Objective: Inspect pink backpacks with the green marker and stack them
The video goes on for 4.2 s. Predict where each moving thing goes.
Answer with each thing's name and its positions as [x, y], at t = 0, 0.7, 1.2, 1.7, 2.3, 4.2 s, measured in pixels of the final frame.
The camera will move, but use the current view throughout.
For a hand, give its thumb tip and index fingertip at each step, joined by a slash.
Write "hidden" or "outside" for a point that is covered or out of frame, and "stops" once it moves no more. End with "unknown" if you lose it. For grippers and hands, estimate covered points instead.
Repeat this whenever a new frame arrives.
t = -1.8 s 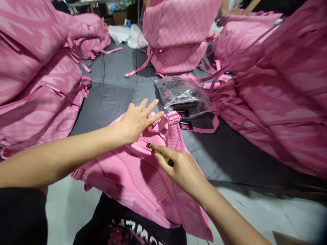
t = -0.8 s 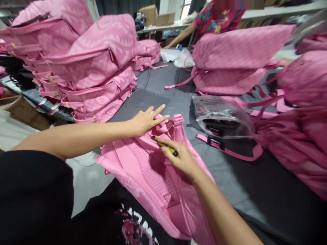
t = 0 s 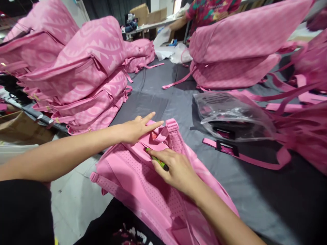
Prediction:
green marker: [157, 159] [151, 152] [150, 149] [251, 152] hidden [236, 196]
pink backpack: [156, 185] [156, 178] [150, 180] [147, 174] [150, 177] [152, 192]
left hand: [136, 135]/[162, 123] [138, 134]/[162, 123] [139, 135]/[160, 124] [137, 132]/[160, 124] [137, 132]/[160, 123] [125, 156]/[128, 139]
right hand: [155, 161]/[147, 153] [148, 153]/[142, 149] [144, 150]/[139, 145] [273, 143]/[250, 142] [230, 145]/[230, 148] [182, 172]/[177, 171]

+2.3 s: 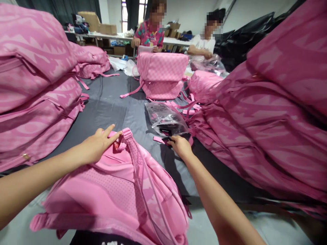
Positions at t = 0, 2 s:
pink backpack: [118, 191] [121, 205]
left hand: [99, 146]/[121, 133] [86, 179]/[89, 156]
right hand: [170, 141]/[170, 143] [144, 175]/[140, 174]

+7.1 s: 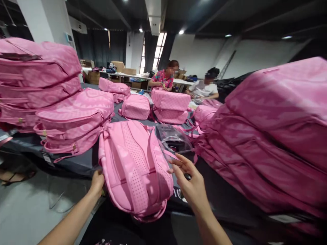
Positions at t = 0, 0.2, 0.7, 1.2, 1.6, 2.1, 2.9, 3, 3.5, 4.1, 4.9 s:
green marker: [187, 177] [159, 172] [149, 153] [179, 169] [177, 177] [166, 166] [169, 168] [167, 166] [164, 164] [165, 163] [165, 170]
pink backpack: hidden [132, 165] [134, 165] [137, 167] [140, 168] [142, 166] [132, 158] [131, 158] [129, 159] [130, 159] [145, 168]
right hand: [174, 162]/[175, 154] [155, 157]/[158, 148] [145, 150]/[143, 155] [181, 173]/[175, 169] [177, 177]/[171, 175] [165, 164]/[160, 164] [162, 165]/[164, 163] [160, 164]/[162, 163] [158, 160]/[159, 162] [158, 159]/[159, 162] [154, 168]/[153, 159]

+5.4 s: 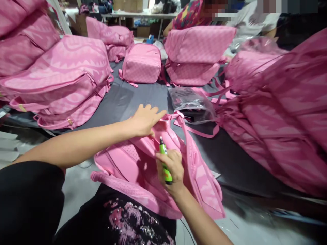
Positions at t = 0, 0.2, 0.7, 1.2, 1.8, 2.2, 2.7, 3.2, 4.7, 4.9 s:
green marker: [165, 161] [170, 159] [174, 156] [180, 151] [173, 146] [168, 146] [169, 145] [170, 147] [153, 144] [153, 143]
pink backpack: [156, 167] [159, 164] [162, 160] [160, 159] [154, 155] [152, 155] [153, 155] [155, 158] [162, 165] [160, 161]
left hand: [155, 134]/[165, 112] [158, 135]/[173, 109] [161, 133]/[177, 114] [161, 131]/[179, 115] [159, 127]/[177, 116] [161, 127]/[176, 116] [160, 127]/[176, 116] [155, 133]/[174, 115] [137, 129]/[159, 113] [138, 128]/[158, 113]
right hand: [162, 158]/[158, 154] [164, 159]/[162, 154] [168, 157]/[167, 150] [172, 151]/[170, 142] [162, 144]/[161, 140] [160, 143]/[160, 139] [161, 141]/[161, 139] [162, 142]/[161, 141] [147, 143]/[147, 136] [149, 139]/[145, 134]

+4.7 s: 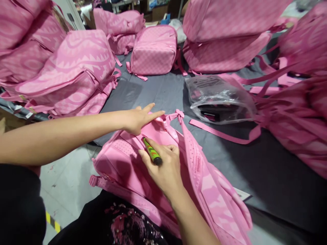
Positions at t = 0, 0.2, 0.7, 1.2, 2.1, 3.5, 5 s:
green marker: [152, 151] [152, 150] [152, 151] [149, 149] hidden [175, 148] [133, 131]
pink backpack: [163, 177] [162, 173] [156, 172] [154, 171] [157, 162] [143, 180] [139, 173]
black card tag: hidden hidden hidden hidden [215, 117] [156, 139] hidden
left hand: [136, 131]/[163, 112] [137, 130]/[163, 112] [137, 127]/[162, 112] [138, 128]/[162, 112] [137, 124]/[161, 111] [128, 126]/[127, 107] [126, 138]/[127, 119]
right hand: [144, 150]/[146, 141] [146, 145]/[143, 139] [145, 145]/[142, 138] [144, 144]/[142, 136] [222, 123]/[217, 116] [174, 146]/[164, 144] [125, 135]/[127, 132]

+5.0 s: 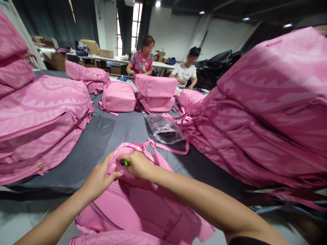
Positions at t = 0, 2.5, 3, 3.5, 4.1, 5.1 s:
green marker: [125, 163] hidden [149, 181] [163, 163] [177, 206] [193, 188]
pink backpack: [138, 201] [121, 85] stops
pink backpack: [41, 112] [24, 111] [122, 167] [142, 191] [127, 188] [132, 176]
left hand: [120, 171]/[116, 153] [39, 92]/[31, 92] unknown

